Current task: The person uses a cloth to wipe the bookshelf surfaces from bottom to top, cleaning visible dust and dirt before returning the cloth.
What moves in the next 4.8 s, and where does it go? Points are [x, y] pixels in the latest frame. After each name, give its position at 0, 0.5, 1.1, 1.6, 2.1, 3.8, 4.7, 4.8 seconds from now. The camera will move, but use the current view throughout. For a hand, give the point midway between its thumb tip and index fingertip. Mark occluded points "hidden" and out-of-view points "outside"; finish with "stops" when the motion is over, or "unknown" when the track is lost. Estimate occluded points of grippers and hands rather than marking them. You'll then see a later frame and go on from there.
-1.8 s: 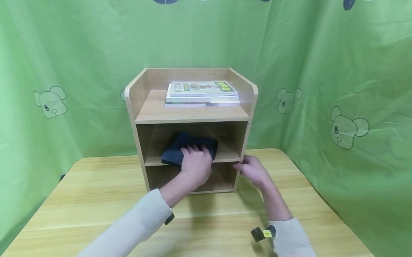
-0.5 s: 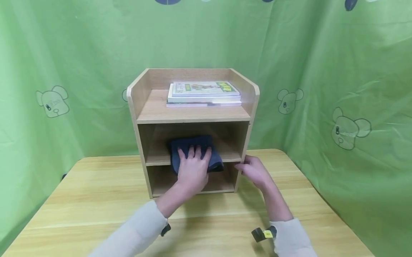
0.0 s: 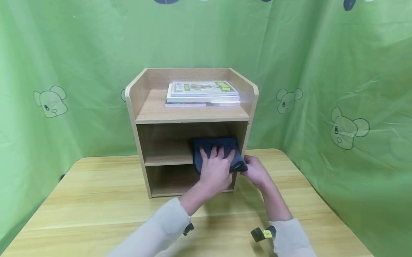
dark blue-gray cloth: [218, 153] [221, 154] [230, 148] [242, 142] [243, 139] [231, 155] [246, 140] [246, 139]
left hand: [242, 160] [246, 160] [256, 144] [259, 132] [254, 135] [252, 159] [258, 136] [256, 136]

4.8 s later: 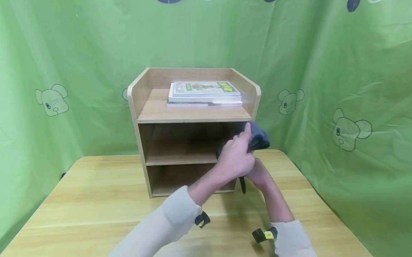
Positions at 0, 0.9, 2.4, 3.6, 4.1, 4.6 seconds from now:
dark blue-gray cloth: [248, 140] [231, 154] [171, 157] [191, 111] [163, 100] [166, 111]
left hand: [258, 137] [249, 152] [193, 163] [200, 108] [189, 99] [188, 116]
right hand: [251, 167] [244, 160] [247, 161] stops

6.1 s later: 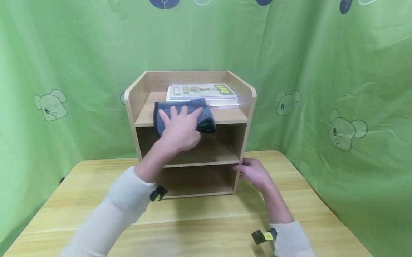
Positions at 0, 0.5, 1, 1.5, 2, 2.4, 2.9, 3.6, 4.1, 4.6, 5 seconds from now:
dark blue-gray cloth: [184, 116] [222, 116] [221, 117] [203, 117] [179, 116] [166, 115] [161, 117] [204, 117] [220, 116] [217, 118] [192, 116]
left hand: [209, 120] [247, 119] [245, 123] [228, 123] [196, 121] [184, 119] [184, 120] [229, 122] [245, 121] [239, 124] [214, 121]

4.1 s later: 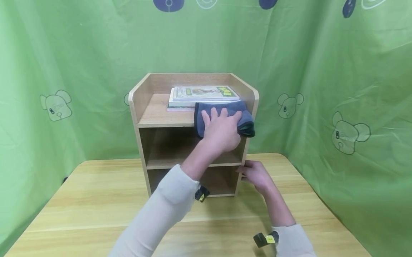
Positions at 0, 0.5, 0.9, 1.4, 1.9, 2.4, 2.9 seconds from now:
dark blue-gray cloth: [223, 118] [220, 120] [196, 117] [167, 115] [166, 118] [168, 97] [149, 65]
left hand: [248, 123] [242, 126] [217, 122] [186, 121] [184, 122] [177, 103] [161, 62]

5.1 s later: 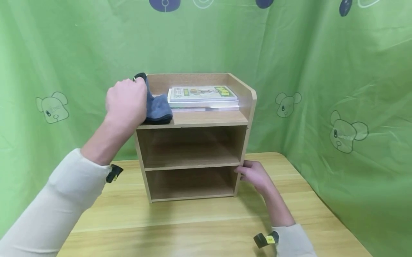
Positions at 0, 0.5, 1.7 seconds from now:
dark blue-gray cloth: [151, 103] [155, 97] [155, 93]
left hand: [149, 96] [186, 105] [172, 110]

